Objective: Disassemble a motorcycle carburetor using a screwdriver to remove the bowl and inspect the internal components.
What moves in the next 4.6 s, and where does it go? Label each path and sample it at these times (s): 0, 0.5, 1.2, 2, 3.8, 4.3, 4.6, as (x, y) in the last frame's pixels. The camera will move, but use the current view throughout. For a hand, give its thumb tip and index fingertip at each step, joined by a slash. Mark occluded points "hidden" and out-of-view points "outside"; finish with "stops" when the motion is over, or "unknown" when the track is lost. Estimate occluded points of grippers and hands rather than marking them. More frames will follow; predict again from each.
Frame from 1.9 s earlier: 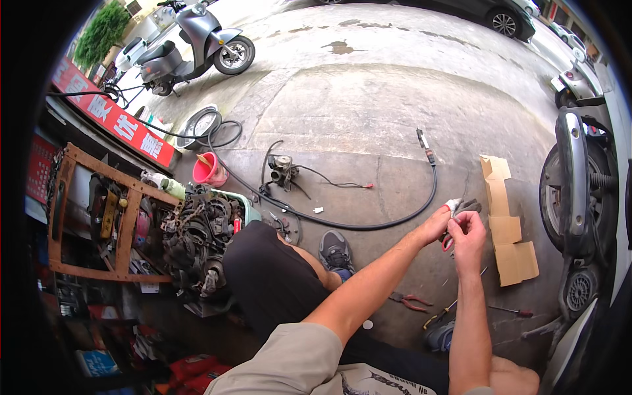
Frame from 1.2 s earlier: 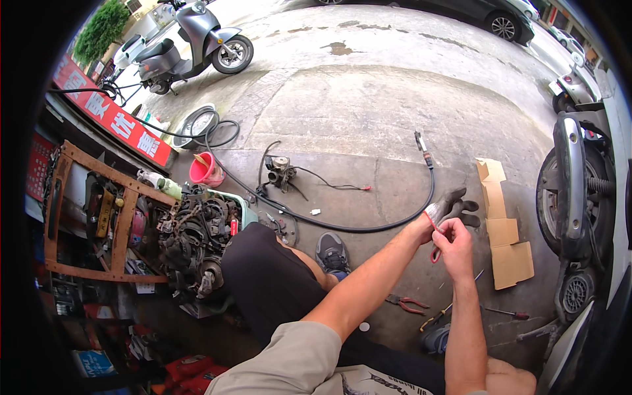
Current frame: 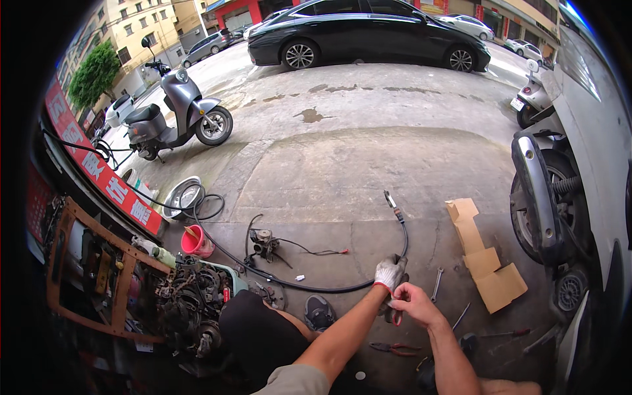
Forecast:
left hand: (405, 258)/(399, 260) (431, 273)/(426, 289) (418, 281)/(413, 282) (436, 312)/(432, 310) (418, 294)/(416, 288) (298, 215)/(288, 190) (261, 221)/(247, 217)
right hand: (391, 304)/(395, 298) (423, 284)/(425, 275) (426, 289)/(424, 285) (416, 279)/(410, 286) (473, 257)/(466, 254) (450, 242)/(464, 218) (421, 209)/(425, 187)

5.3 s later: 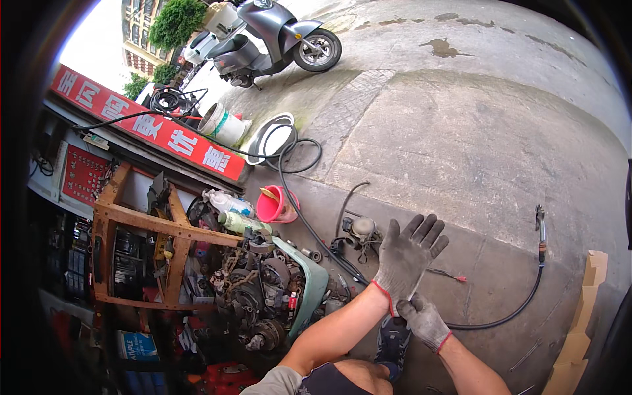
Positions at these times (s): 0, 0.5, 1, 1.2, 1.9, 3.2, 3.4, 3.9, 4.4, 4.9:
metal carburetor with attached wire: (361, 234) (361, 234) (361, 234) (362, 229) (450, 230) (528, 266) stops
air blow gun on black hose: (541, 223) (541, 223) (541, 223) (541, 217) (584, 318) (549, 303) (549, 301) (545, 315) (536, 317) (537, 305)
left hand: (394, 218)/(422, 214) (425, 253)/(420, 240) (344, 221)/(342, 226) (353, 220)/(348, 225) (435, 206)/(437, 197) (526, 244)/(523, 232) (525, 244)/(523, 231) (524, 241)/(522, 227) (524, 239)/(521, 228) (527, 241)/(518, 238)
right hand: (403, 296)/(402, 292) (411, 307)/(412, 303) (537, 222)/(546, 216) (541, 224)/(547, 221) (563, 322)/(568, 311) (525, 293)/(532, 284) (527, 290)/(532, 283) (523, 303)/(529, 298) (513, 308)/(522, 302) (517, 294)/(521, 292)

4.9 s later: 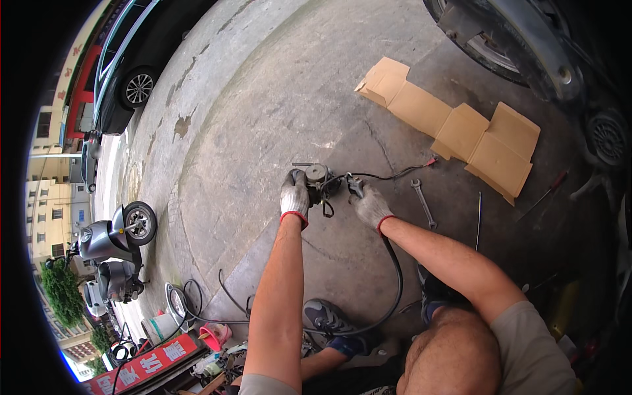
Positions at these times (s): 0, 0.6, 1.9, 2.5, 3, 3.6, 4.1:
metal carburetor with attached wire: (317, 181) (316, 184) (322, 180) (295, 186) (303, 197) (327, 201) (331, 202)
air blow gun on black hose: (355, 188) (340, 193) (393, 202) (402, 218) (374, 213) (354, 213) (359, 185)
left hand: (302, 172)/(303, 174) (303, 171)/(307, 173) (300, 171)/(304, 173) (273, 181)/(280, 180) (285, 193)/(286, 185) (328, 202)/(310, 182) (331, 209)/(301, 190)
right hand: (350, 197)/(358, 187) (337, 204)/(344, 191) (378, 211)/(383, 206) (390, 230)/(392, 229) (371, 228)/(369, 224) (351, 223)/(355, 208) (354, 200)/(357, 189)

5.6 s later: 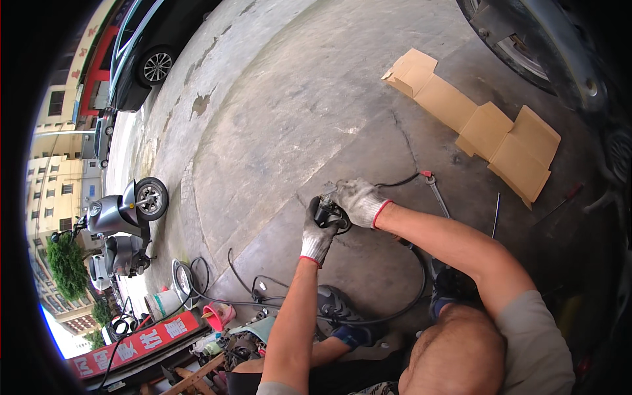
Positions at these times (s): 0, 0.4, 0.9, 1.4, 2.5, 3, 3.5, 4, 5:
metal carburetor with attached wire: (331, 212) (333, 209) (331, 205) (330, 208) (335, 199) (337, 199) (338, 196) (340, 196) (337, 200)
air blow gun on black hose: hidden (374, 221) (374, 221) (374, 221) (368, 202) (370, 187) (362, 184) (374, 182) (380, 190)
left hand: (340, 223)/(318, 199) (334, 222)/(315, 196) (329, 220)/(310, 194) (325, 223)/(305, 202) (338, 207)/(302, 193) (342, 203)/(306, 188) (331, 207)/(319, 174) (334, 210)/(322, 177) (334, 220)/(312, 178)
right hand: (344, 205)/(339, 198) (352, 183)/(354, 174) (546, 157)/(547, 155) (557, 198)/(563, 199) (365, 214)/(365, 198) (364, 197)/(369, 187) (361, 193)/(365, 181) (366, 195)/(371, 181) (377, 201)/(381, 189)

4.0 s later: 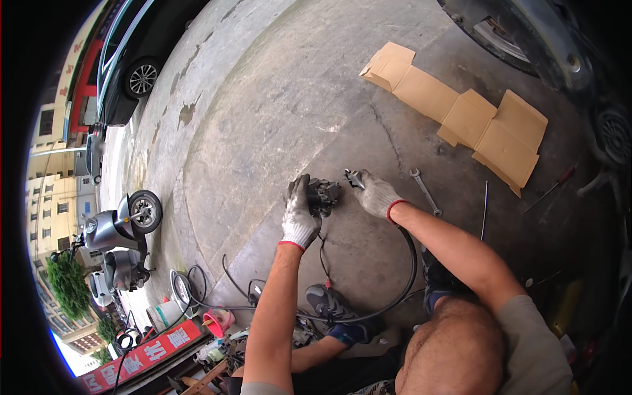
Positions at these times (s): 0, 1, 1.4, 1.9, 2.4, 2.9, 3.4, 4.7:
metal carburetor with attached wire: (323, 197) (320, 201) (315, 201) (320, 205) (318, 212) (324, 213) (332, 215) (323, 206)
air blow gun on black hose: (355, 180) (362, 187) (345, 198) (356, 206) (347, 199) (366, 205) (366, 198) (384, 207)
left hand: (318, 210)/(304, 179) (319, 220)/(294, 180) (323, 214)/(288, 193) (324, 217)/(302, 201) (315, 218)/(299, 207) (320, 215)/(309, 199) (331, 223)/(305, 185) (311, 197)/(299, 186)
right hand: (348, 194)/(353, 179) (359, 199)/(363, 186) (348, 208)/(350, 193) (359, 215)/(361, 200) (349, 209)/(351, 193) (365, 217)/(367, 201) (361, 214)/(363, 197) (461, 278)/(474, 273)

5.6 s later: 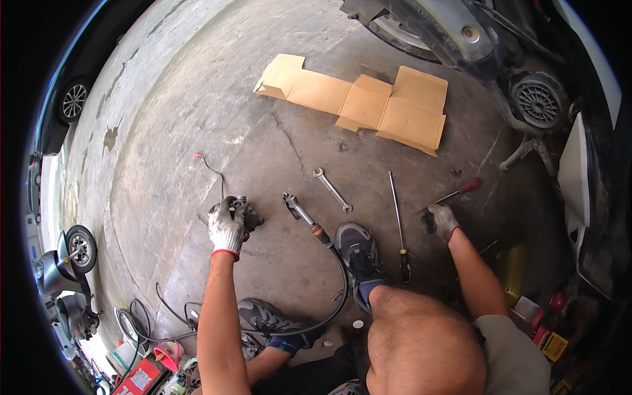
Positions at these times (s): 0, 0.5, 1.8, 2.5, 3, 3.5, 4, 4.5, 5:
long red-handled screwdriver: (453, 195) (452, 223) (259, 234) (255, 235) (265, 240) (277, 237) (278, 232) (278, 240) (320, 191)
left hand: (247, 206)/(238, 198) (249, 211)/(243, 196) (233, 212)/(229, 198) (234, 214)/(230, 198) (232, 208)/(232, 201) (208, 216)/(209, 205) (237, 201)/(218, 195) (244, 221)/(212, 211) (236, 219)/(219, 219)
right hand: (435, 202)/(433, 205) (472, 229)/(474, 220) (336, 251)/(327, 231) (335, 248)/(326, 233) (336, 252)/(329, 244) (347, 253)/(338, 244) (347, 248)/(338, 239) (345, 257)/(336, 244) (372, 224)/(368, 207)

